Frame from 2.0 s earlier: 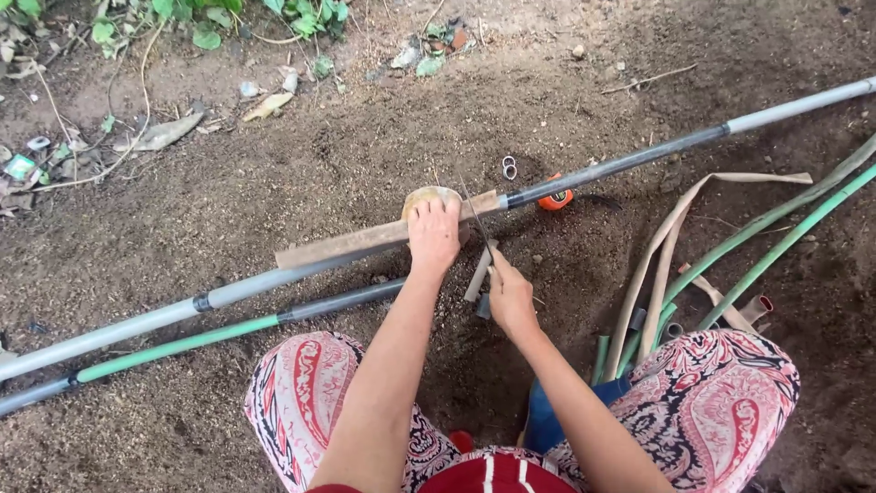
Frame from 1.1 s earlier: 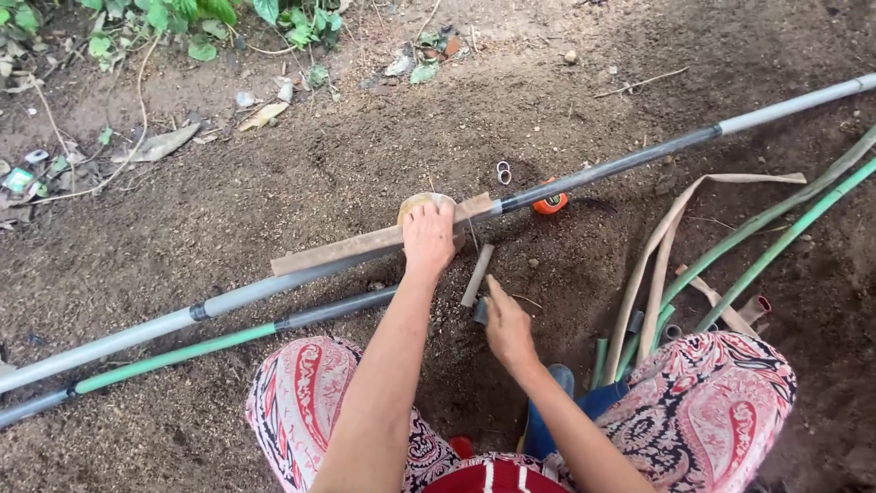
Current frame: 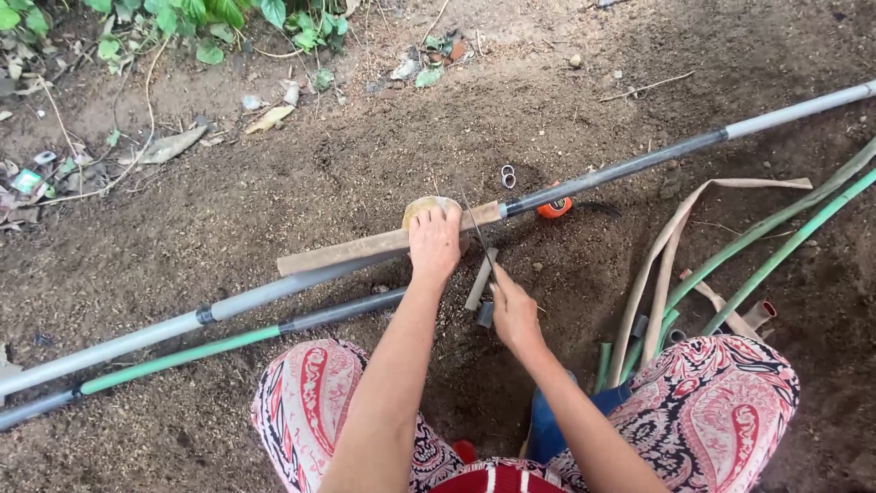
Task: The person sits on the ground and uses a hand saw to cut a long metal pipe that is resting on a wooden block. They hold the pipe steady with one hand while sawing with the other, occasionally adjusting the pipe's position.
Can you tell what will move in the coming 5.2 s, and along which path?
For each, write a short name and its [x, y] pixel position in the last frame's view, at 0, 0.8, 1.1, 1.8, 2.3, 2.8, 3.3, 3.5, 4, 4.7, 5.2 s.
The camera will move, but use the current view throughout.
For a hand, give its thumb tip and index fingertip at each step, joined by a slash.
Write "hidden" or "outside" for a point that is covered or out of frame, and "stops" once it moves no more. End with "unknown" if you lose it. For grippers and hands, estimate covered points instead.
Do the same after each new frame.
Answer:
flat tan hose piece: [389, 242] [387, 237] [387, 241] [386, 238] [389, 246] [387, 241] [389, 232] [383, 234] [390, 224] stops
thin hand saw blade: [483, 244] [485, 246] [481, 233] [485, 243] [487, 255] [486, 257] [488, 248] [493, 252] [502, 263] stops
left hand: [452, 231]/[450, 215] [448, 225]/[450, 215] [448, 225]/[450, 215] [446, 225]/[450, 216] [446, 227]/[449, 218] [446, 227]/[448, 218] [453, 222]/[451, 208] [443, 215]/[445, 208] [458, 189]/[450, 202] [464, 191]/[453, 196] [463, 187]/[451, 193]
right hand: [496, 291]/[495, 266] [498, 295]/[496, 270] [492, 280]/[491, 258] [498, 288]/[497, 263] [499, 298]/[496, 272] [500, 300]/[497, 275] [505, 308]/[504, 280] [508, 315]/[504, 286] [519, 324]/[516, 289] stops

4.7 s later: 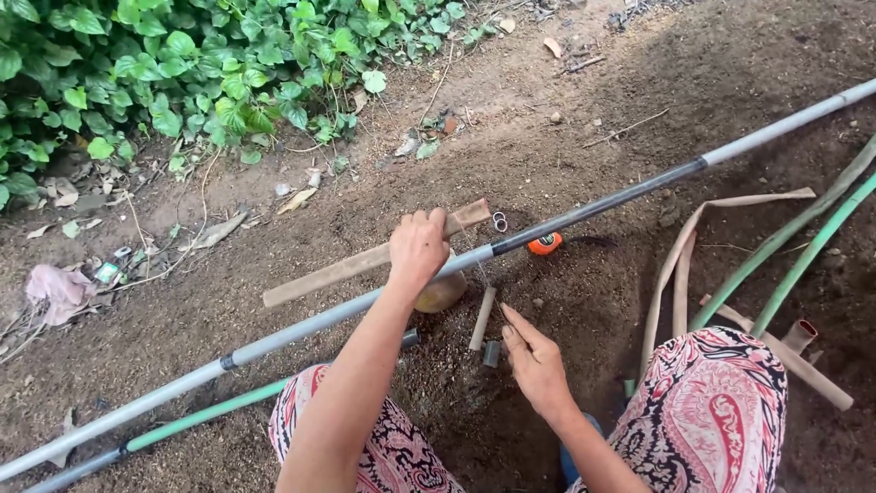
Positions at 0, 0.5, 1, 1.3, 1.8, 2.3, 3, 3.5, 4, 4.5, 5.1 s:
flat tan hose piece: [379, 255] [378, 251] [381, 255] [378, 253] [414, 241] [438, 298] [446, 312] [448, 297] [389, 243] [383, 248] [385, 258]
thin hand saw blade: [485, 278] [484, 279] [477, 263] [481, 272] [523, 248] [562, 218] [562, 217] [574, 215] [488, 240] [496, 264] [498, 268]
left hand: [444, 220]/[435, 226] [444, 217]/[433, 224] [444, 224]/[433, 235] [435, 231]/[433, 239] [459, 211]/[433, 219] [523, 297]/[500, 279] [512, 301]/[505, 280] [510, 293]/[512, 282] [456, 219]/[452, 203] [460, 214]/[444, 199] [474, 232]/[458, 228]
right hand: [505, 334]/[502, 307] [504, 333]/[501, 307] [508, 330]/[505, 311] [508, 334]/[504, 313] [535, 312]/[533, 286] [541, 299]/[536, 271] [535, 288]/[536, 272] [535, 290]/[540, 274] [523, 335]/[526, 297] [523, 337]/[519, 303] [520, 334]/[518, 299]

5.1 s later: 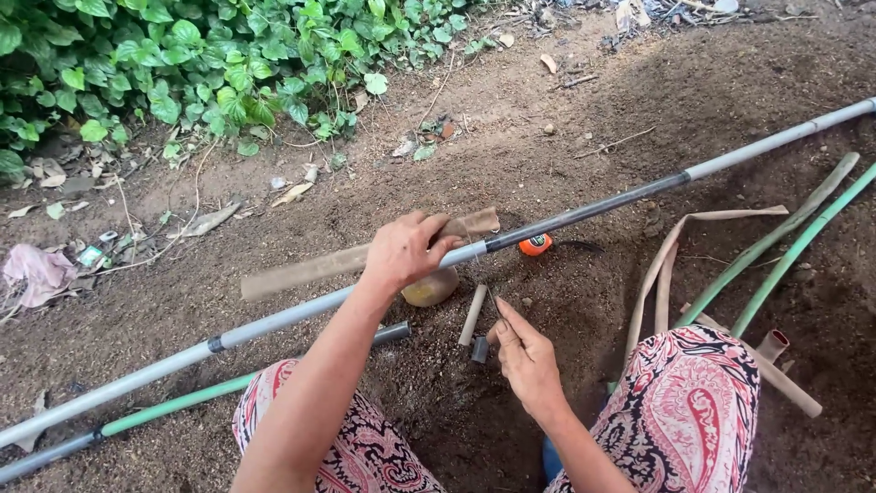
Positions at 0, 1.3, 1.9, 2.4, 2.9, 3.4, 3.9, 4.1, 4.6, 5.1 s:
flat tan hose piece: [371, 255] [375, 276] [374, 274] [375, 270] [378, 276] [380, 272] [372, 278] stops
thin hand saw blade: [479, 267] [451, 262] [459, 278] [460, 277] [456, 264] [459, 269] [452, 270] [450, 265] [453, 272] [453, 274]
left hand: [457, 232]/[443, 229] [431, 263]/[425, 251] [428, 261]/[425, 250] [429, 261]/[428, 252] [438, 269]/[432, 257] [437, 267]/[433, 255] [433, 274]/[422, 250] [439, 274]/[422, 250] [431, 265]/[424, 251] [430, 262]/[426, 251]
right hand: [499, 331]/[498, 298] [469, 301]/[464, 287] [475, 314]/[470, 299] [477, 315]/[473, 301] [473, 301]/[468, 288] [477, 306]/[473, 293] [468, 308]/[465, 294] [465, 302]/[462, 289] [470, 310]/[466, 297] [471, 315]/[468, 300]

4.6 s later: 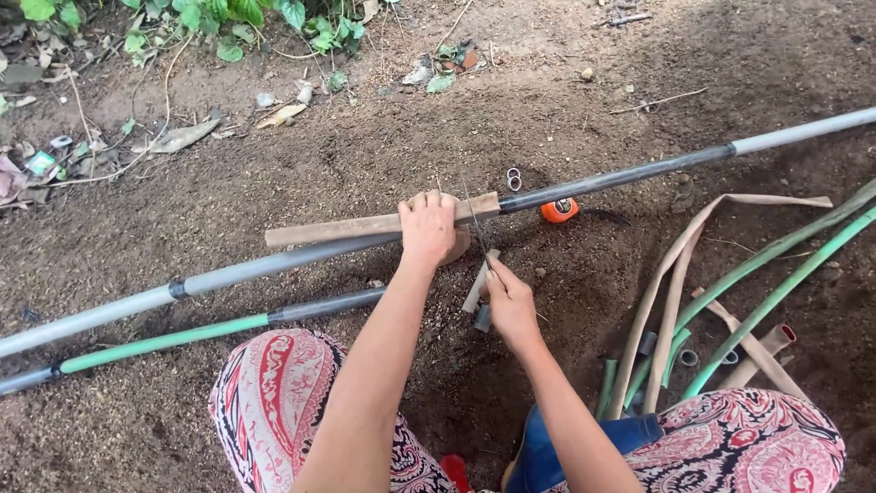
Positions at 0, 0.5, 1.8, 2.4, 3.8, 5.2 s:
thin hand saw blade: [479, 233] [479, 235] [487, 254] [487, 240] stops
right hand: [494, 278]/[490, 261] [494, 282]/[491, 265] [501, 299]/[498, 280] [499, 287]/[495, 268] stops

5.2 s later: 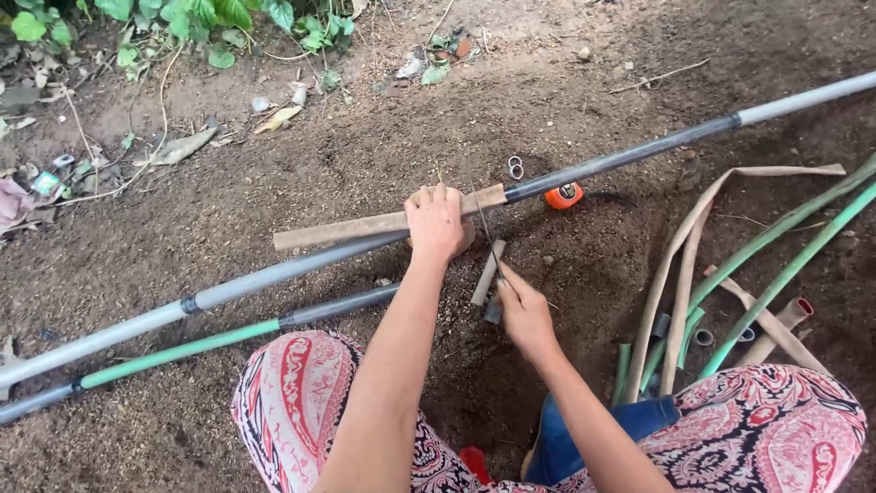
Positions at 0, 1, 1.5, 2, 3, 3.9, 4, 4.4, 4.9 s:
thin hand saw blade: [490, 240] [492, 233] [485, 222] [495, 248] [492, 234] [489, 245] stops
right hand: [504, 288]/[500, 268] [509, 279]/[503, 260] [502, 269]/[497, 249] [507, 299]/[504, 276] [505, 278]/[500, 258] [503, 287]/[500, 268] [507, 295]/[503, 276] [503, 288]/[499, 267] [502, 289]/[499, 268]

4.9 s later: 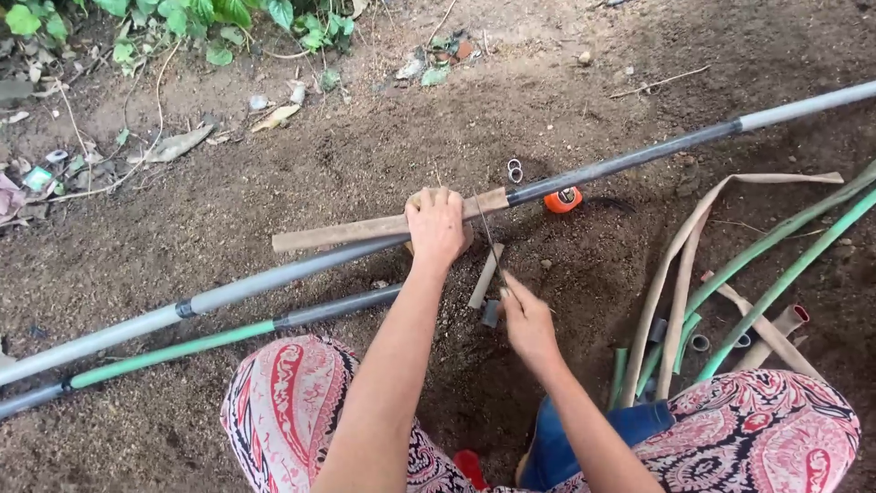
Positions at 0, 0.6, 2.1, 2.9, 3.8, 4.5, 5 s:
thin hand saw blade: [490, 244] [483, 224] [485, 224] [490, 240] [491, 235] [494, 243] [486, 227]
right hand: [504, 290]/[501, 269] [499, 266]/[494, 249] [502, 268]/[497, 250] [500, 282]/[497, 262] [502, 279]/[499, 259] [505, 285]/[500, 265] [501, 274]/[497, 252]

